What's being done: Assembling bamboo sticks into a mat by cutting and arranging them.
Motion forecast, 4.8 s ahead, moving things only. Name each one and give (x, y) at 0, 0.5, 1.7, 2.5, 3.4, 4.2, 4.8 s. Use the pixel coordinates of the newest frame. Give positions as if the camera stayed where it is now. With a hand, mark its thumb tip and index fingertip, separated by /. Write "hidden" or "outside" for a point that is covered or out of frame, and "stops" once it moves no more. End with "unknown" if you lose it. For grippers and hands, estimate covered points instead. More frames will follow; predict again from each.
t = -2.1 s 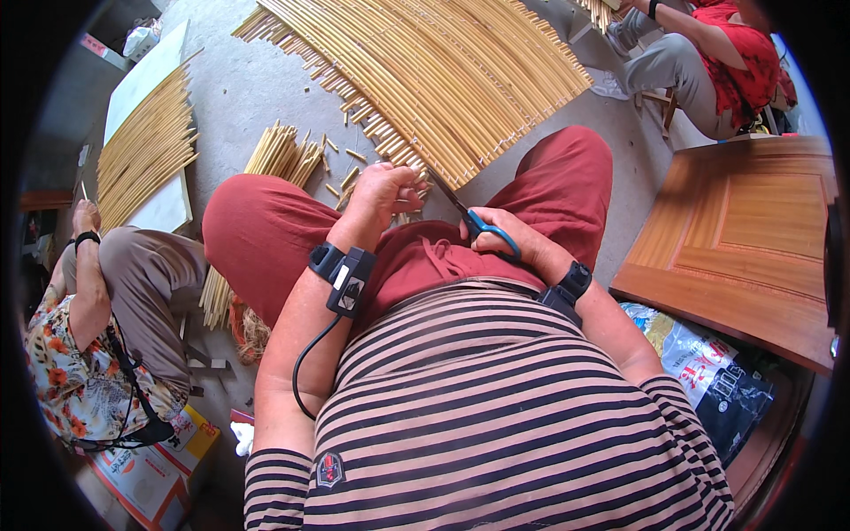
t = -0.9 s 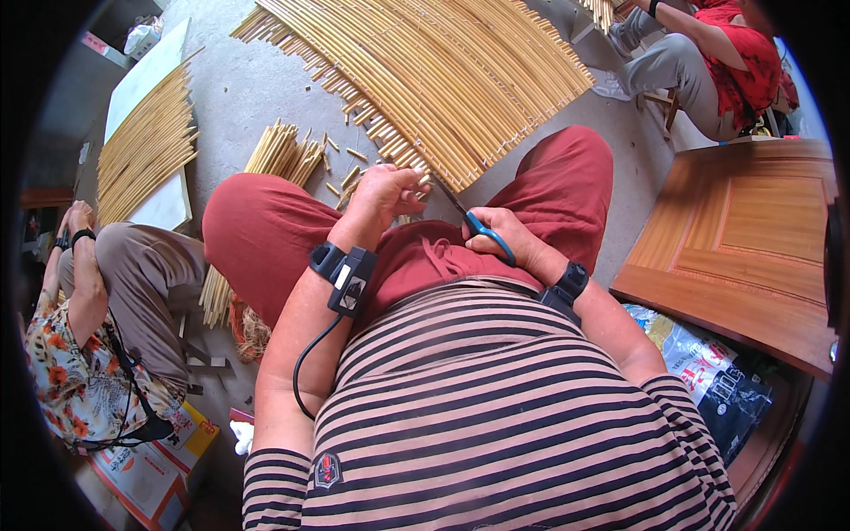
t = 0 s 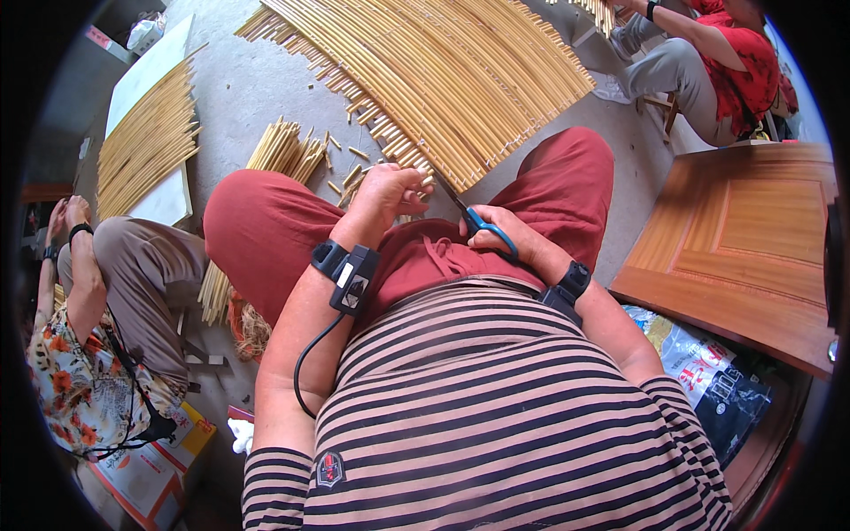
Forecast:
left hand: (422, 171)/(422, 175) (423, 174)/(423, 177) (419, 157)/(411, 160) (422, 163)/(424, 170) (426, 167)/(427, 175) stops

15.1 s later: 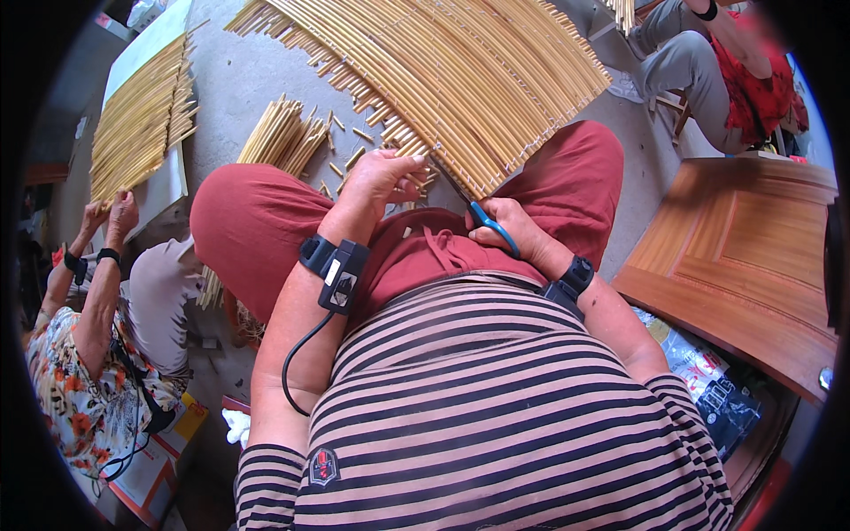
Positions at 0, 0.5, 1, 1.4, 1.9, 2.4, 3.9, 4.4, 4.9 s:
blue-handled scissors: (478, 211) (480, 211) (480, 212) (479, 209) (481, 210) (478, 218) (598, 140) (586, 141) (584, 142)
large bamboo stick mat: (438, 58) (437, 58) (436, 58) (435, 57) (437, 57) (439, 56) (446, 27) (445, 24) (437, 26)
left hand: (421, 156)/(423, 161) (423, 157)/(424, 164) (424, 156)/(423, 164) (425, 158)/(425, 166) (424, 157)/(424, 166) (417, 176)/(415, 171) (391, 133)/(396, 134) (400, 135)/(409, 136) (399, 142)/(407, 143)
right hand: (475, 234)/(475, 225) (479, 238)/(474, 227) (479, 236)/(474, 226) (476, 231)/(469, 224) (477, 237)/(475, 231) (478, 241)/(474, 232) (589, 137)/(591, 134) (572, 139)/(577, 133) (571, 140)/(576, 135)

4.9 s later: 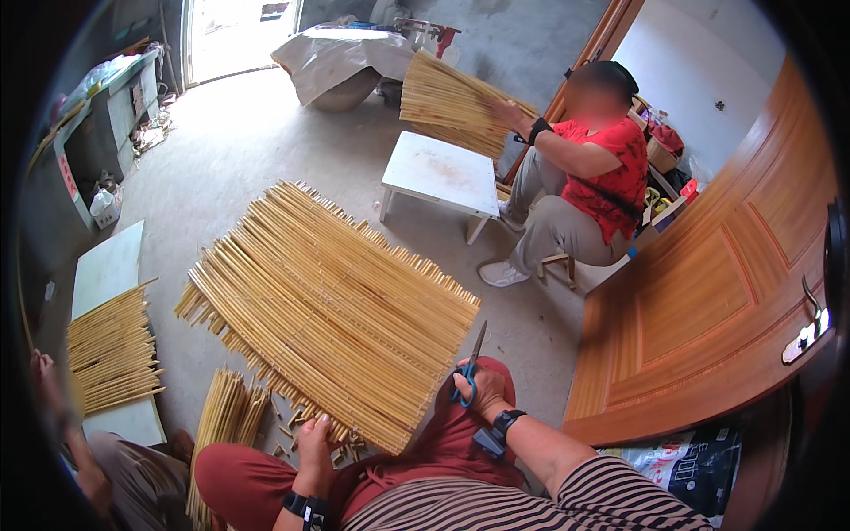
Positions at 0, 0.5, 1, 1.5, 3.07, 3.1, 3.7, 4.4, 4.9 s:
blue-handled scissors: (469, 369) (470, 368) (469, 370) (476, 371) (468, 408) (463, 409) (364, 374) (324, 419) (336, 411)
left hand: (324, 417)/(331, 415) (326, 419)/(333, 417) (326, 417)/(334, 418) (326, 415)/(335, 414) (339, 409)/(346, 407) (338, 410)/(345, 406) (325, 413)/(333, 407) (318, 425)/(324, 414) (326, 411)/(337, 406)
right hand: (457, 374)/(462, 365) (458, 374)/(464, 363) (458, 374)/(465, 365) (465, 371)/(468, 366) (473, 393)/(461, 382) (462, 393)/(448, 383) (387, 394)/(389, 387) (356, 412)/(339, 405) (361, 407)/(352, 402)

